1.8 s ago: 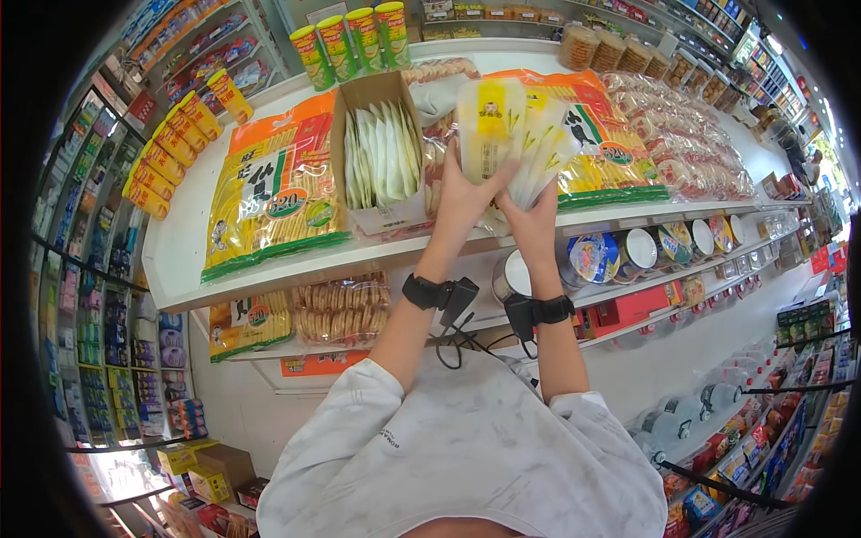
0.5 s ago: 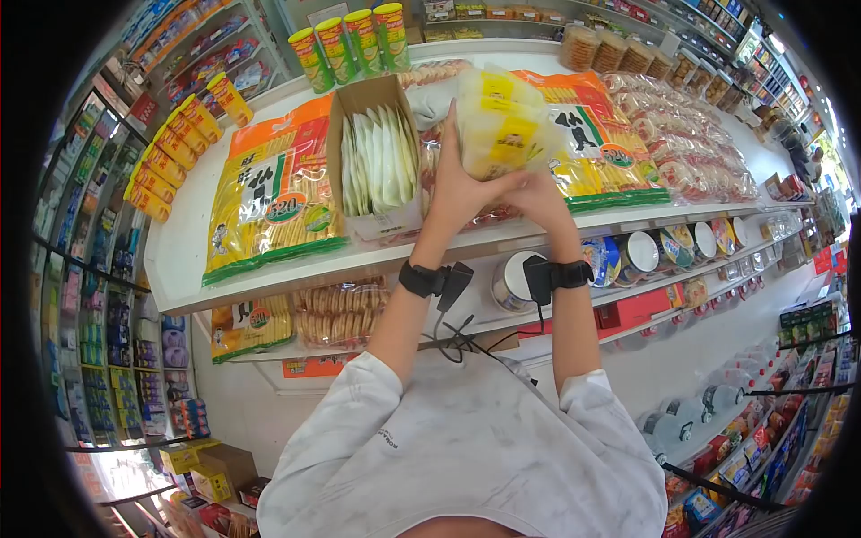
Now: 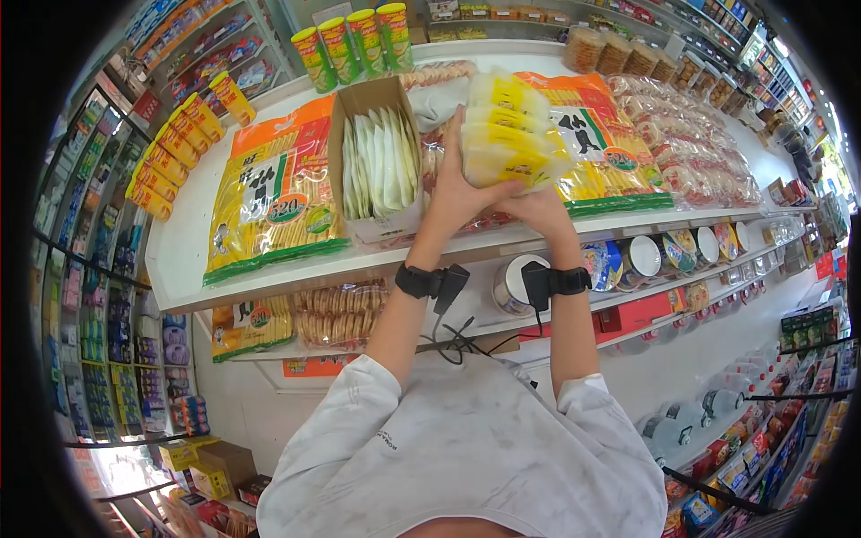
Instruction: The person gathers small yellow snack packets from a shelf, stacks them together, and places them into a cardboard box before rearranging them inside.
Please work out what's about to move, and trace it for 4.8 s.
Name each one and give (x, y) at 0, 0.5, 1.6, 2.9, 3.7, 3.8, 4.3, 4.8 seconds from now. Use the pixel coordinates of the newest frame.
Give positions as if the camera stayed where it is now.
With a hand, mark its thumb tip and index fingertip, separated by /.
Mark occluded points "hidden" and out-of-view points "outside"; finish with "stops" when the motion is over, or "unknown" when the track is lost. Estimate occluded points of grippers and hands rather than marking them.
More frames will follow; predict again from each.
stack of yellow snack packets: (511, 129) (510, 136) (517, 164) (368, 85) (354, 119) (364, 123) (361, 102) (369, 137)
left hand: (518, 186)/(465, 116) (532, 194)/(477, 127) (542, 220)/(477, 153) (396, 109)/(373, 97) (373, 103)/(376, 91) (387, 111)/(377, 89) (391, 120)/(303, 83) (368, 116)/(368, 106)
right hand: (485, 204)/(491, 158) (492, 203)/(504, 156) (496, 245)/(505, 179) (383, 181)/(396, 111) (383, 192)/(403, 133) (385, 192)/(403, 134) (373, 196)/(419, 69) (367, 111)/(374, 92)

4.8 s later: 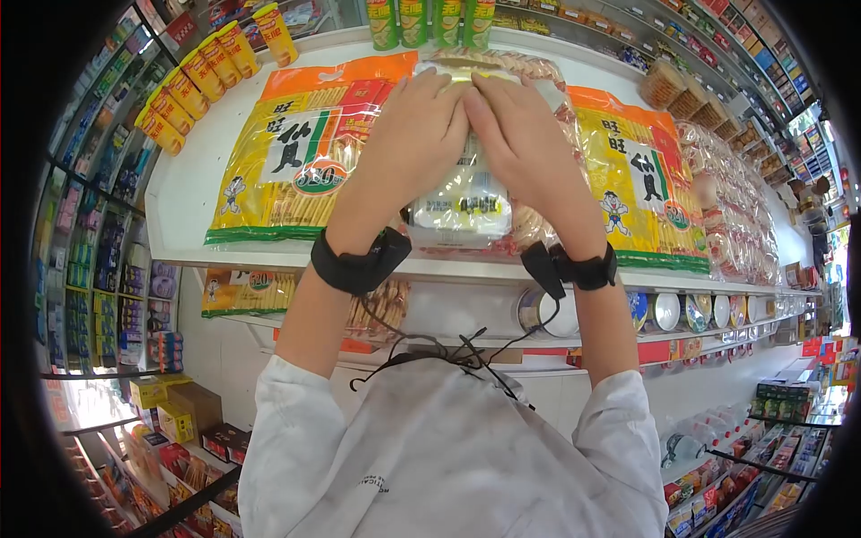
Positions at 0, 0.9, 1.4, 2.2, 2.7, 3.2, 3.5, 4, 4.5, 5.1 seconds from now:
stack of yellow snack packets: (460, 134) (471, 138) (460, 148) (447, 150) (445, 148) (439, 152) (438, 155) (455, 154) (451, 149) (451, 161)
left hand: (466, 108)/(464, 93) (472, 93)/(454, 71) (452, 187)/(449, 95) (440, 181)/(440, 109) (414, 200)/(401, 134) (415, 200)/(412, 165) (420, 205)/(408, 141) (425, 216)/(432, 114) (431, 207)/(438, 110) (403, 227)/(403, 124)
right hand: (473, 105)/(480, 80) (467, 202)/(490, 80) (464, 208)/(476, 90) (459, 195)/(465, 104) (456, 210)/(463, 96) (451, 209)/(448, 99) (449, 209)/(450, 104) (485, 217)/(492, 98) (482, 187)/(474, 93) (486, 225)/(510, 131)

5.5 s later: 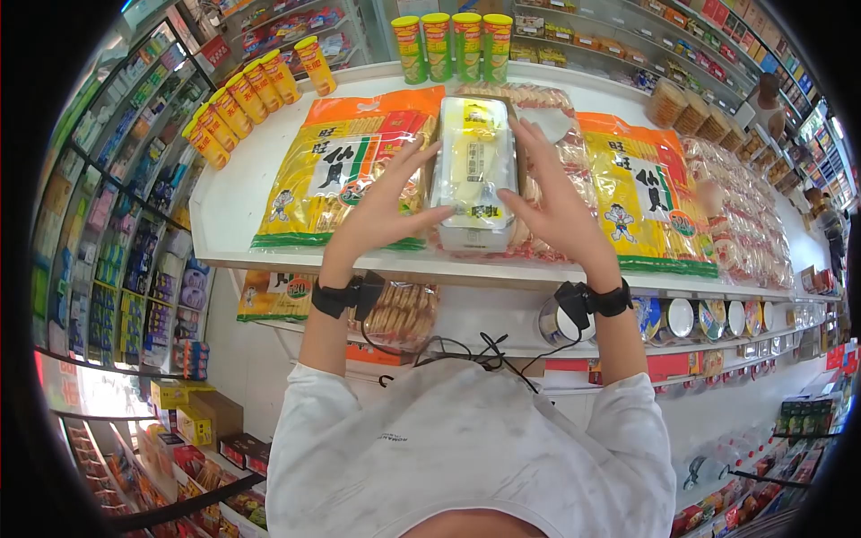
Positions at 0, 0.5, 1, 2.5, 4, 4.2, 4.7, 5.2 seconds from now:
left hand: (451, 215)/(442, 148) (454, 211)/(435, 154) (418, 207)/(427, 184) (464, 146)/(448, 103) (477, 186)/(469, 137) (476, 188)/(470, 135) (477, 187)/(466, 133) (476, 176)/(459, 131)
right hand: (499, 195)/(508, 135) (486, 208)/(486, 153) (486, 210)/(490, 146) (475, 206)/(477, 113) (501, 210)/(515, 158) (504, 211)/(510, 158) (500, 212)/(535, 150) (489, 195)/(515, 132)

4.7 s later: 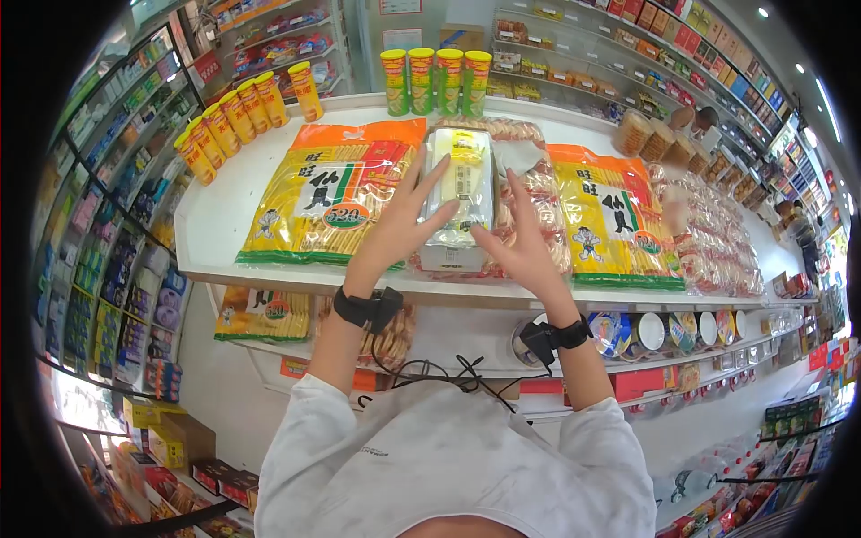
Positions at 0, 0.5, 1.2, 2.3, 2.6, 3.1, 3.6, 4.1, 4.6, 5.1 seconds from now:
stack of yellow snack packets: (459, 183) (456, 184) (450, 200) (456, 187) (452, 184) (448, 199) (449, 198) (450, 185) (457, 177) (461, 176)
left hand: (457, 208)/(447, 159) (455, 197)/(441, 157) (452, 183)/(443, 160) (446, 245)/(416, 193) (445, 233)/(416, 195) (424, 250)/(412, 208) (433, 254)/(415, 203) (433, 258)/(433, 219) (449, 245)/(445, 208) (436, 242)/(440, 212)
right hand: (476, 230)/(508, 175) (467, 214)/(491, 159) (461, 186)/(456, 171) (469, 243)/(498, 199) (465, 240)/(488, 206) (468, 253)/(491, 216) (449, 245)/(490, 216) (455, 231)/(472, 194) (484, 247)/(482, 220) (482, 239)/(482, 220)

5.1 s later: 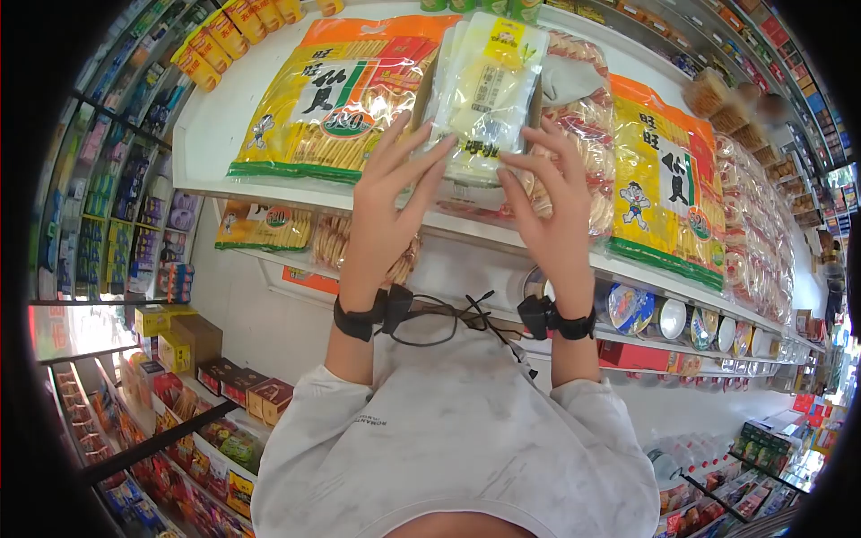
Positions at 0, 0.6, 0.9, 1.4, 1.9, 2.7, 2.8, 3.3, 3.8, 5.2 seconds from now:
stack of yellow snack packets: (487, 91) (463, 106) (458, 109) (457, 119) (445, 119) (444, 111) (445, 111) (459, 104) (458, 107) (489, 94)
left hand: (441, 175)/(451, 137) (433, 167)/(438, 138) (413, 163)/(428, 139) (434, 149)/(415, 106) (412, 147)/(431, 130) (425, 156)/(432, 134) (426, 158)/(433, 139) (440, 164)/(434, 134) (432, 148)/(400, 101) (499, 154)/(457, 61)
right hand: (505, 181)/(508, 155) (479, 143)/(472, 44) (476, 153)/(462, 54) (461, 161)/(443, 48) (455, 171)/(427, 56) (450, 171)/(413, 61) (449, 173)/(415, 64) (447, 141)/(462, 25) (424, 91)/(469, 22) (497, 173)/(544, 101)

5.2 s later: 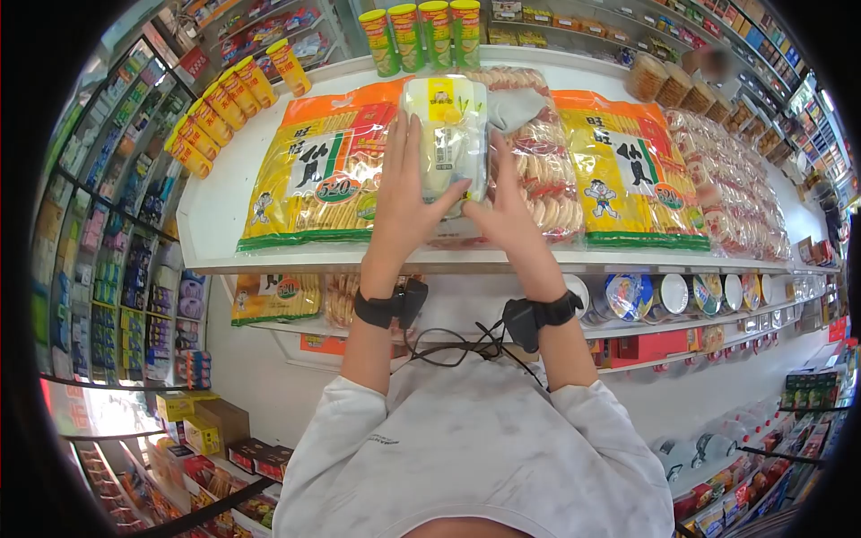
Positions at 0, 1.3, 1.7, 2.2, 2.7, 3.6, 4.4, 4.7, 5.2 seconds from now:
left hand: (465, 183)/(414, 117) (410, 207)/(383, 167) (423, 196)/(389, 150) (398, 221)/(397, 209) (404, 230)/(406, 217) (385, 231)/(377, 198) (415, 193)/(392, 143) (420, 201)/(391, 149) (440, 176)/(420, 135)
right hand: (468, 200)/(490, 131) (442, 193)/(482, 136) (442, 192)/(483, 135) (438, 196)/(488, 130) (454, 167)/(488, 119) (440, 163)/(473, 118) (434, 168)/(470, 118) (438, 177)/(474, 133) (465, 167)/(492, 129)

